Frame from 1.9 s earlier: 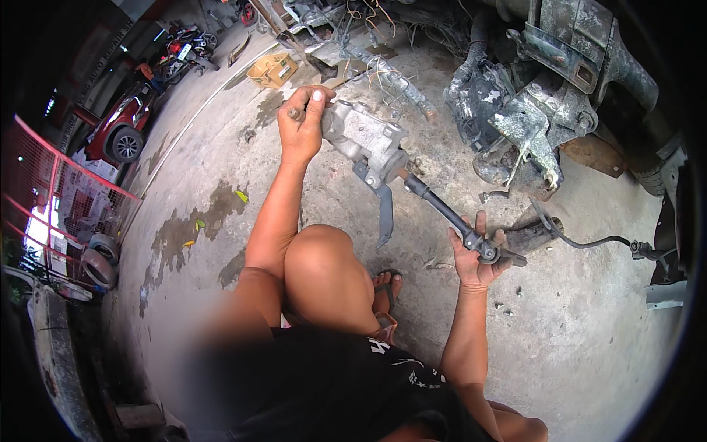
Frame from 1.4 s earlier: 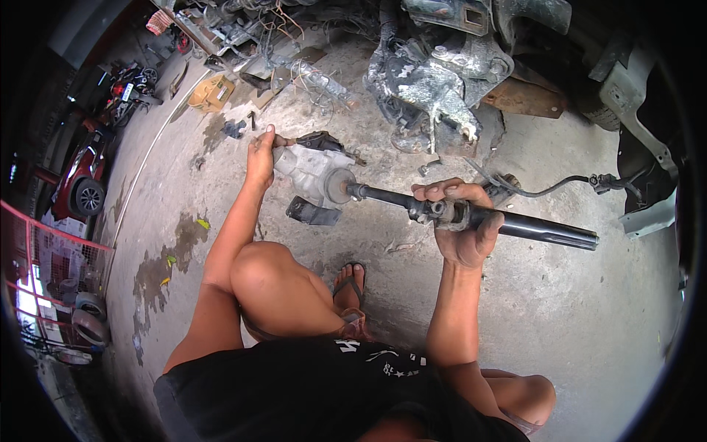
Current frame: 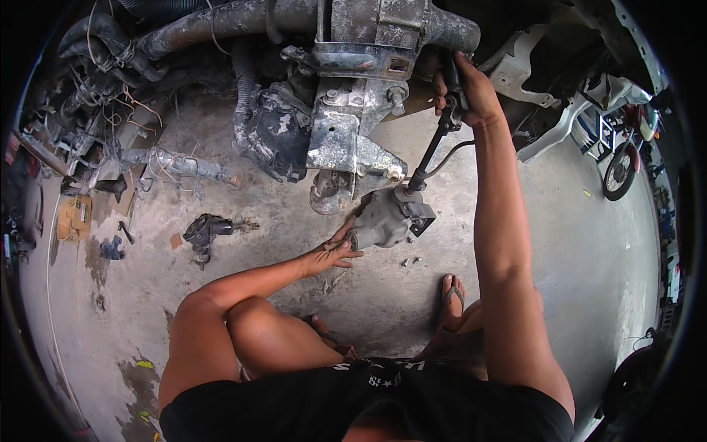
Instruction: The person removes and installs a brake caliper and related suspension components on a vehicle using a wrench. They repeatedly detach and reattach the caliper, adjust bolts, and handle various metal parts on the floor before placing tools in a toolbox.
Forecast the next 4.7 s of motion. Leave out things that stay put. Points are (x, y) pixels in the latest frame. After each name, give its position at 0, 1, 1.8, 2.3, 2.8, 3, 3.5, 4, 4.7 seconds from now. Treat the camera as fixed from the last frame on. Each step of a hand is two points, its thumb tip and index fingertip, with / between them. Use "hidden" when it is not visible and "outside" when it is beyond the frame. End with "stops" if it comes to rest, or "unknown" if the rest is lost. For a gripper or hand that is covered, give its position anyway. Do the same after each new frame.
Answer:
gray steering gearbox with black shaft: (392, 217) (407, 209) (427, 186) (429, 163) (422, 144) (417, 142) (411, 142) (394, 140) (400, 141)
left hand: (351, 239)/(352, 220) (334, 224)/(329, 234) (365, 194)/(383, 185) (377, 166)/(392, 160) (371, 144)/(380, 139) (364, 138)/(373, 134) (358, 133)/(368, 131) (347, 127)/(361, 128) (379, 133)/(363, 129)
right hand: (459, 50)/(431, 62) (464, 32)/(420, 29) (447, 6)/(402, 2) (433, 51)/(408, 51) (433, 63)/(421, 56) (432, 60)/(419, 55) (449, 86)/(438, 83) (431, 116)/(409, 118) (427, 122)/(415, 118)

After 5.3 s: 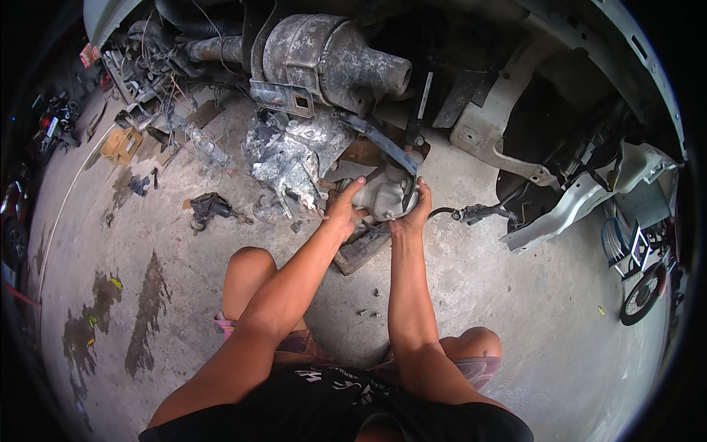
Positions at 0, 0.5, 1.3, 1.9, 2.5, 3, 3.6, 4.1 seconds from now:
left hand: (363, 179)/(360, 176) (361, 178)/(359, 175) (352, 175)/(354, 175) (358, 177)/(361, 176) (349, 172)/(361, 176) (365, 184)/(368, 181) stops
right hand: (421, 178)/(410, 178) (417, 177)/(406, 173) (415, 175)/(403, 172) (418, 178)/(404, 171) (423, 178)/(409, 169) (420, 178)/(406, 168) (399, 98)/(407, 97) (396, 98)/(402, 102)

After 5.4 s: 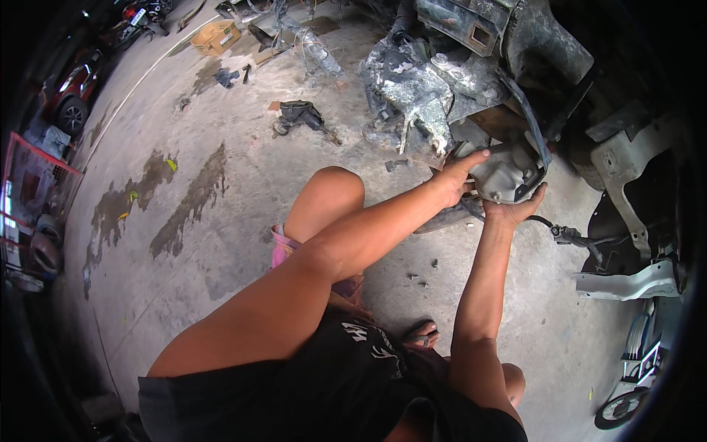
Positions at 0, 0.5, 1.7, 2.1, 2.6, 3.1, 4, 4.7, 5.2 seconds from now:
gray steering gearbox with black shaft: (505, 173) (503, 174) (526, 181) (527, 181) (524, 180) (524, 181) (502, 179) (488, 167) (491, 171)
left hand: (488, 154)/(484, 155) (414, 254)/(403, 244) (347, 128)/(329, 139) (332, 116)/(324, 127) (323, 113)/(328, 120) (322, 111)/(329, 117) (290, 65)/(289, 67) (400, 245)/(413, 225) (426, 222)/(441, 198)
right hand: (547, 187)/(523, 157) (539, 185)/(527, 162) (546, 179)/(537, 168) (548, 180)/(537, 165) (547, 178)/(536, 163) (549, 182)/(537, 165) (542, 188)/(525, 164) (528, 173)/(514, 163) (533, 178)/(516, 163)

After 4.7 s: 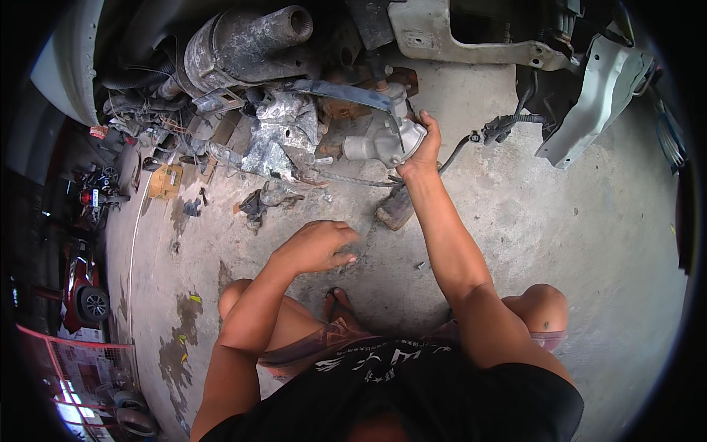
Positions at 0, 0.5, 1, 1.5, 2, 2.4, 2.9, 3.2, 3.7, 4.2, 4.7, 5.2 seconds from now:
gray steering gearbox with black shaft: (387, 139) (391, 140) (401, 138) (413, 132) (390, 142) stops
left hand: (356, 256)/(358, 234) (344, 230)/(343, 203) (301, 176)/(282, 149) (310, 186)/(285, 148) (308, 189)/(279, 150) (309, 188)/(280, 149) (310, 188)/(280, 149) (310, 188)/(280, 149) (307, 187)/(280, 149) (308, 187)/(280, 150) (308, 187)/(279, 149) (319, 193)/(290, 160)
right hand: (424, 112)/(405, 116) (430, 112)/(407, 114) (438, 111)/(409, 107) (443, 106)/(412, 95) (434, 109)/(400, 106) (431, 111)/(396, 104) (433, 111)/(398, 107) (433, 112)/(399, 108) (431, 111)/(397, 103) (431, 110)/(397, 105) (431, 110)/(397, 105) (425, 111)/(397, 106)

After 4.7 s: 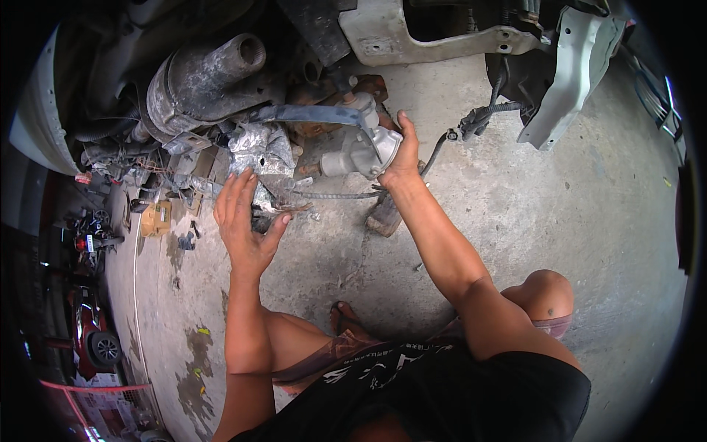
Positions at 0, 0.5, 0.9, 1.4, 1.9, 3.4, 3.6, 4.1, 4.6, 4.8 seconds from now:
gray steering gearbox with black shaft: (363, 151) (364, 151) (349, 150) (349, 142) (370, 141) (379, 144) (379, 144) (377, 142) stops
left hand: (291, 212)/(255, 178) (302, 218)/(267, 189) (326, 168)/(351, 174) (320, 148)/(347, 149) (339, 142)/(360, 144) (349, 144)/(365, 146) stops
right hand: (404, 111)/(368, 112) (397, 113)/(368, 112) (385, 114)/(362, 115) (380, 121)/(360, 114) (401, 102)/(374, 102) (412, 108)/(382, 108) (413, 107)/(381, 106) (415, 104)/(382, 106) stops

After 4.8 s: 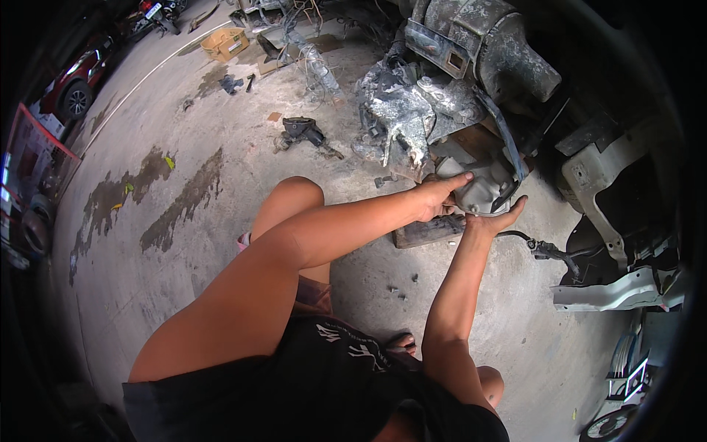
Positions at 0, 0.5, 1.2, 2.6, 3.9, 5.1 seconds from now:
gray steering gearbox with black shaft: (479, 188) (491, 188) (483, 189) (470, 187) (469, 188) (464, 176)
left hand: (470, 174)/(468, 187) (478, 177)/(477, 188) (471, 177)/(469, 187) (456, 170)/(457, 180) (456, 171)/(454, 180) (448, 154)/(453, 161)
right hand: (525, 198)/(504, 173) (529, 202)/(515, 176) (527, 199)/(506, 173) (519, 197)/(498, 168) (514, 194)/(498, 172) (499, 182)/(497, 157)

